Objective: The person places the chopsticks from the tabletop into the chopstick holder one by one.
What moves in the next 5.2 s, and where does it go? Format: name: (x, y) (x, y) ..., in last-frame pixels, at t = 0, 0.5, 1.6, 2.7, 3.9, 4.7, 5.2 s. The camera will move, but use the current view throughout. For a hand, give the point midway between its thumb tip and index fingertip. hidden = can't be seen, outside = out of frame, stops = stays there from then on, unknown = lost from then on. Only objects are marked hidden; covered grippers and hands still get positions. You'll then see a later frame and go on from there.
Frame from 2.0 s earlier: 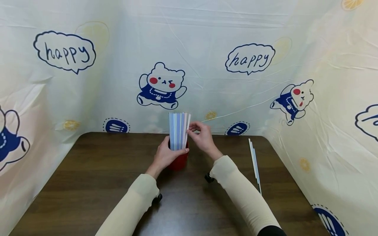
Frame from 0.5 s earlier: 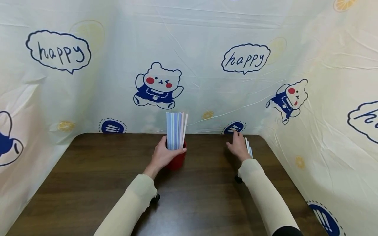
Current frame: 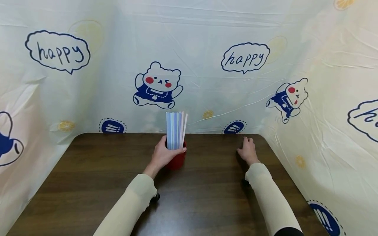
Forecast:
pale pink straw-like chopstick: hidden hidden (235, 152) (209, 137) (185, 132) stops
right hand: (236, 143) (238, 143) (232, 145) (206, 126) (181, 126) (181, 129) (197, 128)

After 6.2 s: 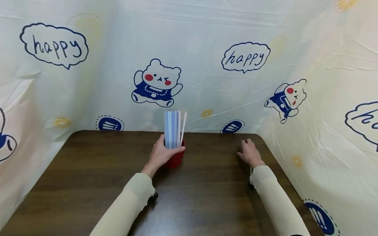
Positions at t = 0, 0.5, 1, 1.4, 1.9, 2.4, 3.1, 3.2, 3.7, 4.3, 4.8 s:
pale green straw-like chopstick: (251, 170) (251, 170) (245, 158) (235, 154) (221, 162) (206, 157) (203, 117) (200, 117) (189, 127) (184, 131) (183, 131)
right hand: (235, 147) (242, 148) (239, 149) (229, 149) (215, 151) (203, 144) (203, 107) (200, 107) (184, 120) (179, 129) (196, 128)

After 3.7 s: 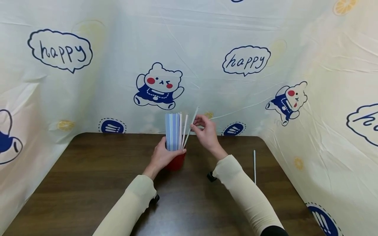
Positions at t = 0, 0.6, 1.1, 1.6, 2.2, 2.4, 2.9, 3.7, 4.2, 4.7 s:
light blue straw-like chopstick: (255, 170) (255, 170) (255, 170) (255, 170) (256, 172) (256, 172) (242, 168) (228, 144) (213, 123) hidden
right hand: (186, 123) (180, 131) (197, 131) (227, 139) (251, 156) (249, 156) (239, 157) (219, 133) (210, 110) unknown

